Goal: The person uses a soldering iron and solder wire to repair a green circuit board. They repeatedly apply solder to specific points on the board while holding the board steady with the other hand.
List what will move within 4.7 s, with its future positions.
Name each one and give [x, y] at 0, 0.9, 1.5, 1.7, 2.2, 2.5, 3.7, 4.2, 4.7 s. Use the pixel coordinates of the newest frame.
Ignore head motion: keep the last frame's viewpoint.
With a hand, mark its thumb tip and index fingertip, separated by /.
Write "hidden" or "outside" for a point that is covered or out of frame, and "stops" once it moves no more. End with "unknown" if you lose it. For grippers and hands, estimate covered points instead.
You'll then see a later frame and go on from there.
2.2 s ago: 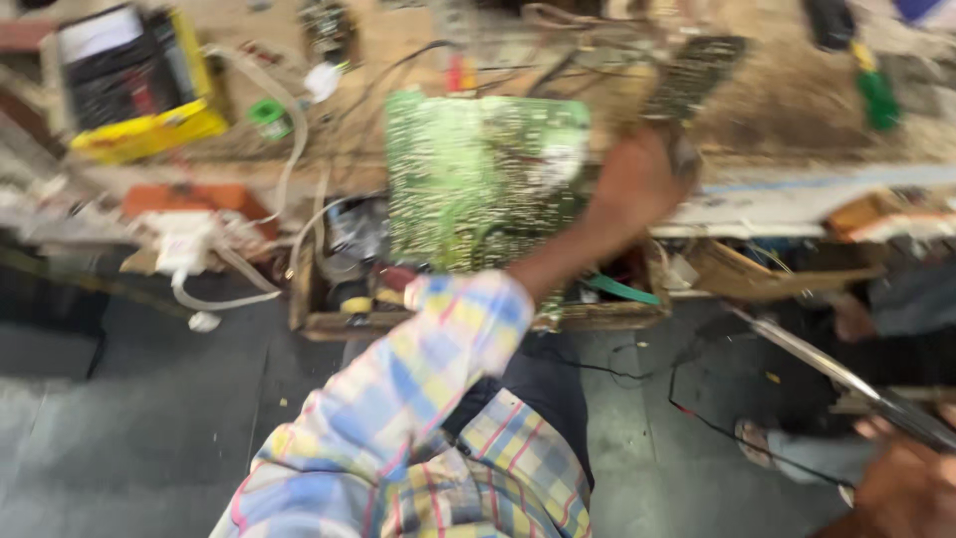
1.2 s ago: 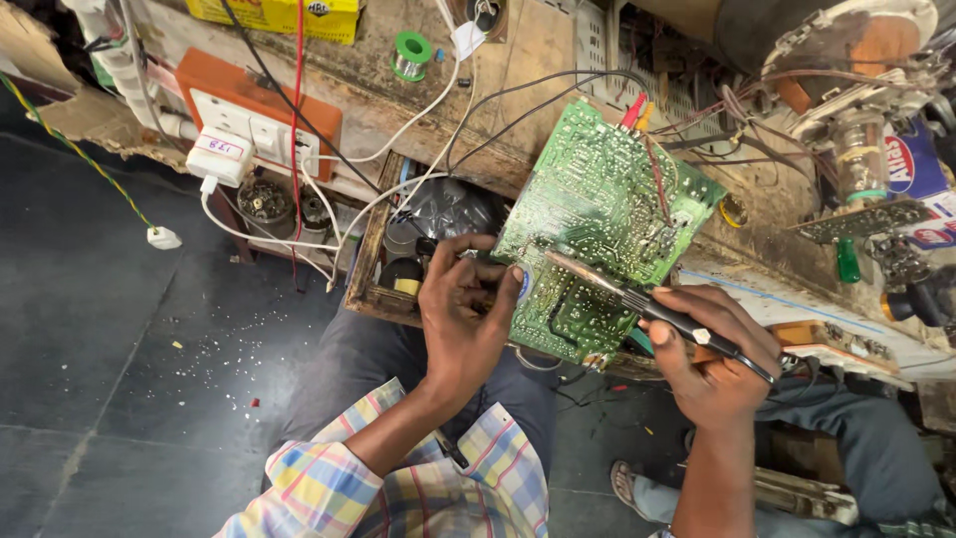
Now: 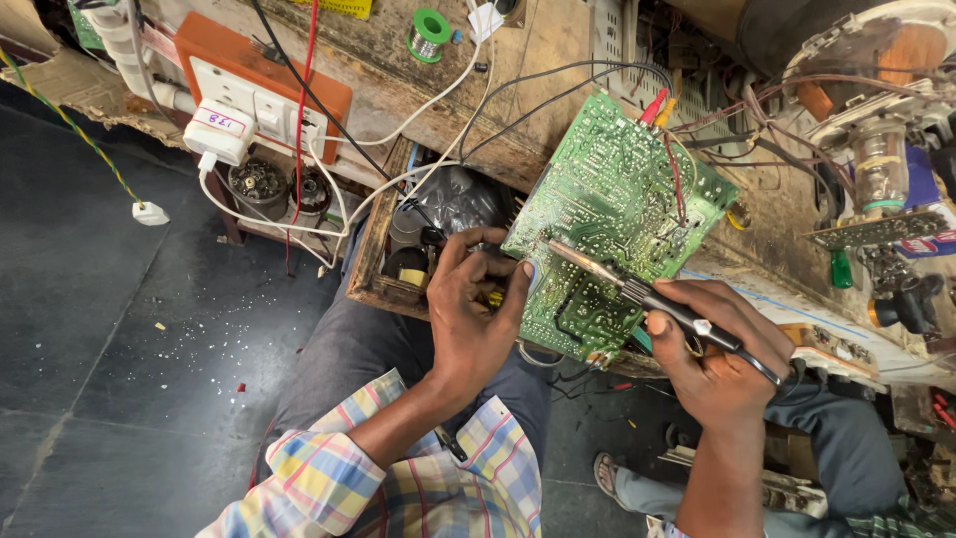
black-handled soldering iron: [642, 293] [644, 287] [648, 287] [646, 287] [646, 287] [644, 287] [653, 288] [672, 306] [691, 324]
small blue and white wick spool: [529, 275] [528, 277] [531, 279] [531, 278] [532, 281] [534, 283] [523, 280] [400, 286] [296, 290]
left hand: [525, 267]/[520, 274] [525, 271]/[520, 277] [526, 272]/[519, 277] [526, 272]/[519, 277] [528, 273]/[524, 277] [532, 276]/[524, 277] [523, 268]/[513, 264] [183, 369]/[203, 349] [283, 287]/[271, 291]

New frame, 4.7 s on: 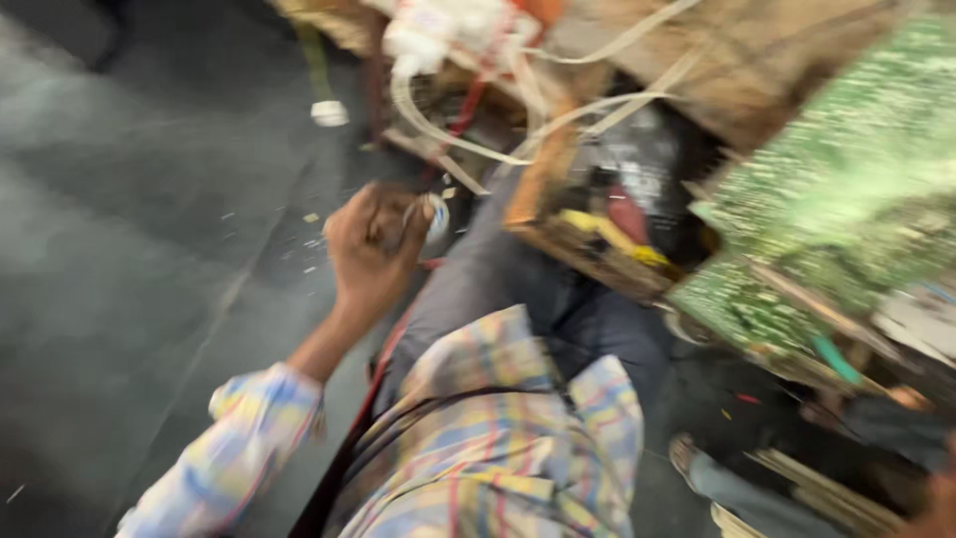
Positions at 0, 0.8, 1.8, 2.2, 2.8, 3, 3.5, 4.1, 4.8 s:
black-handled soldering iron: [889, 351] [849, 323] [838, 311] [841, 310] [850, 306] [840, 305] [839, 310] [843, 318] [829, 372]
small blue and white wick spool: [433, 218] [687, 261] [688, 256] [689, 258] [691, 257] [690, 261] [692, 261] [684, 264] [379, 251]
left hand: [422, 213]/[411, 214] [684, 247]/[677, 249] [688, 246]/[681, 248] [689, 247]/[682, 249] [690, 247]/[682, 250] [690, 249]/[682, 249] [690, 251]/[683, 251] [686, 250]/[679, 242] [370, 243]/[366, 243]
right hand: [901, 368]/[926, 346] [872, 349]/[901, 324] [853, 330]/[883, 306] [852, 329]/[883, 302] [858, 326]/[890, 298] [848, 328]/[879, 300] [840, 336]/[876, 305] [847, 336]/[881, 305] [819, 369]/[833, 340]

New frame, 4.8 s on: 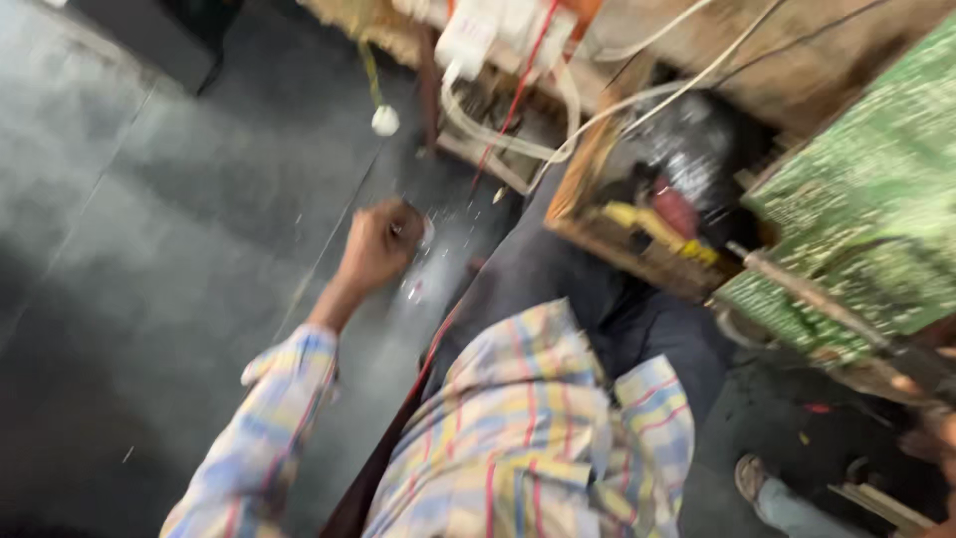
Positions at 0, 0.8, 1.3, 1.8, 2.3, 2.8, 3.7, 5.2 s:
black-handled soldering iron: [904, 353] [931, 316] [906, 300] [911, 294] [926, 268] [901, 273] stops
small blue and white wick spool: [424, 232] [738, 236] stops
left hand: [416, 224]/[411, 225] [734, 222]/[727, 215] [737, 220]/[729, 213] [738, 219]/[730, 210] [739, 216]/[731, 206] [736, 219]/[729, 209] [733, 218]/[727, 211] [742, 220]/[733, 210]
right hand: [890, 348]/[912, 317] [952, 341]/outside [921, 321]/outside [923, 317]/outside [944, 283]/outside [908, 287]/[953, 265] [922, 288]/outside [903, 294]/[949, 261]

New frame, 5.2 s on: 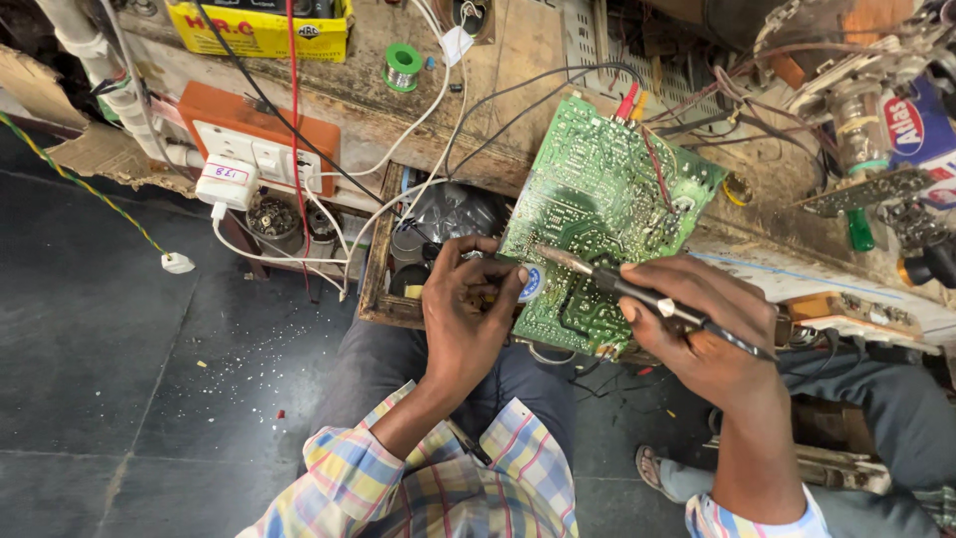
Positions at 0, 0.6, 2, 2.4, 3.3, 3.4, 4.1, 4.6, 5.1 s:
black-handled soldering iron: [618, 284] [635, 285] [666, 308] [694, 311] outside outside [950, 300] hidden hidden
small blue and white wick spool: [527, 281] [526, 283] [526, 285] [523, 289] [472, 395] [468, 395] [476, 399] [472, 373] [461, 366]
green-handled wire cutters: hidden [666, 308] [666, 308] [666, 308] [666, 308] [666, 308] [666, 308] [623, 307] [726, 382]
left hand: [521, 273]/[515, 266] [522, 273]/[515, 269] [521, 273]/[517, 271] [517, 274]/[504, 253] [468, 382]/[467, 373] [467, 382]/[464, 373] [480, 385]/[475, 376] [479, 367]/[475, 361] [465, 350]/[468, 342]
right hand: [625, 298]/[635, 269] [629, 299]/[642, 271] [640, 326]/[652, 299] [655, 330]/[664, 307] outside/[952, 312] outside/[948, 317] [767, 308]/[772, 284] [622, 335]/[627, 270] [710, 382]/[722, 334]

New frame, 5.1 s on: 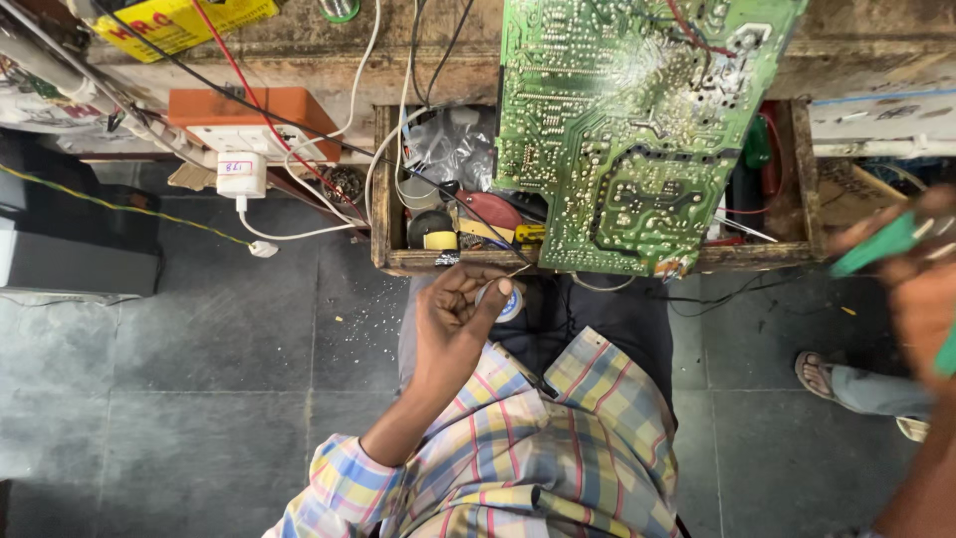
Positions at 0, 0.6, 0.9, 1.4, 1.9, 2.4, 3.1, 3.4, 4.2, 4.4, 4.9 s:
small blue and white wick spool: [503, 302] [502, 307] [502, 312] [503, 314] [503, 314] [504, 305] [547, 315] [557, 319] [545, 323] [516, 306] [550, 333]
green-handled wire cutters: [896, 276] [530, 344] [529, 341] [532, 336] [533, 325] [614, 336] [753, 170] stops
left hand: [505, 285]/[509, 275] [504, 287]/[506, 279] [504, 290]/[509, 285] [509, 291]/[513, 284] [508, 292]/[511, 288] [506, 287]/[509, 281] [562, 311]/[556, 287] [574, 324]/[569, 301] [566, 311]/[566, 302] [542, 294]/[538, 287] [564, 330]/[567, 312]
right hand: [869, 279]/[907, 195] [543, 342]/[515, 322] [538, 339]/[515, 343] [539, 338]/[520, 352] [541, 335]/[524, 347] [637, 354]/[590, 316] [763, 207]/[764, 188] [596, 318]/[597, 311] [608, 322]/[613, 314] [650, 291]/[650, 272] [585, 344]/[593, 314]

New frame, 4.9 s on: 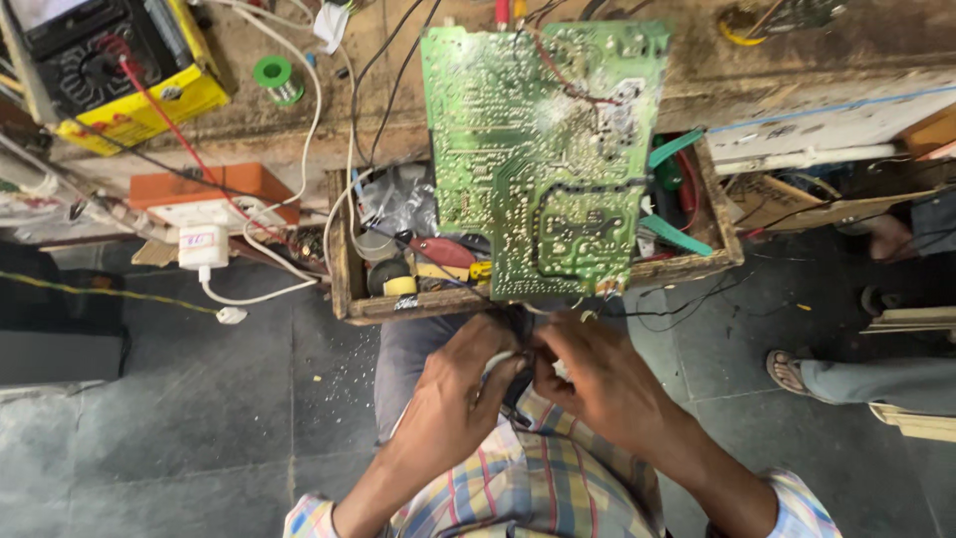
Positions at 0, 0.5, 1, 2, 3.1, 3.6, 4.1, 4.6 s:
black-handled soldering iron: hidden hidden hidden hidden outside outside [944, 238] [569, 265]
small blue and white wick spool: [503, 366] [445, 326] [450, 322] [459, 320] [429, 274] [433, 278] [463, 272] [473, 270]
small yellow flux tin: [742, 25] [742, 25] [798, 77] [501, 303] [787, 27] stops
left hand: [514, 361]/[514, 344] [462, 312]/[463, 306] [468, 302]/[466, 300] [476, 301]/[474, 305] [435, 256]/[427, 245] [430, 273]/[425, 266] [448, 258]/[450, 276] [454, 256]/[456, 276]
right hand: [539, 372]/[540, 343] [777, 48]/[802, 50] [778, 113]/[838, 78] [511, 333]/[536, 282] outside unknown

